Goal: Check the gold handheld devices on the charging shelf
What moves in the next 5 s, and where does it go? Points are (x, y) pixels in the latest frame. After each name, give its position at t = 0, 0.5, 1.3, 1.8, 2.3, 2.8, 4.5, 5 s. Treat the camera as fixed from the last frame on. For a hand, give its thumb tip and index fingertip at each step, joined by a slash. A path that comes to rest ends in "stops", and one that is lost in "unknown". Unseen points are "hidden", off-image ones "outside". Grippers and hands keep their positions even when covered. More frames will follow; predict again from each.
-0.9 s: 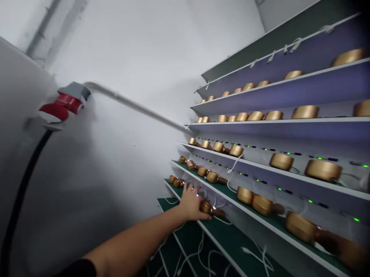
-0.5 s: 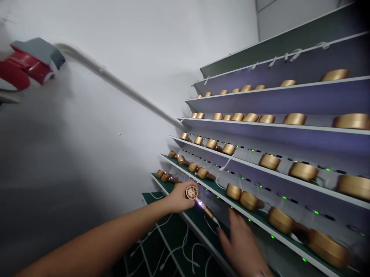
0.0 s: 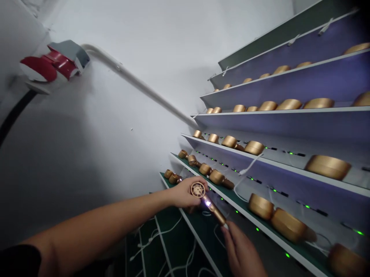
gold handheld device: (206, 202) (209, 206) (171, 225) (172, 232) hidden hidden hidden hidden
gold handheld device: hidden hidden (196, 204) (198, 203) (205, 224) (204, 220) (212, 219) (217, 218)
left hand: (197, 204)/(206, 192) (201, 203)/(212, 195) (191, 204)/(185, 201) (199, 210)/(191, 206) (195, 233)/(189, 222) (193, 225)/(197, 210) (202, 216)/(209, 201) (208, 208)/(219, 196)

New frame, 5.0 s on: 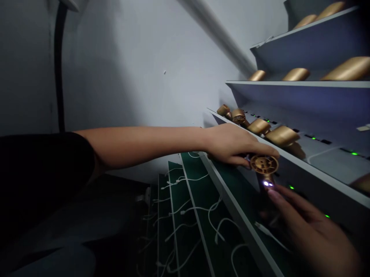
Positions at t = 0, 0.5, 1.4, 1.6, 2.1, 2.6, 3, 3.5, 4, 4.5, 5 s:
gold handheld device: hidden hidden (195, 161) (193, 160) (198, 159) (202, 165) (205, 170) (205, 169) (192, 162) (206, 194) (195, 187)
gold handheld device: (267, 179) (267, 177) (239, 168) (237, 166) (237, 165) (241, 163) (245, 161) (247, 179) (239, 173) hidden hidden
gold handheld device: (230, 151) (230, 151) (230, 151) (230, 151) (230, 151) (230, 151) (230, 151) (230, 151) (230, 151) (227, 160) (222, 169)
left hand: (256, 166)/(278, 156) (254, 169)/(266, 156) (230, 165)/(237, 151) stops

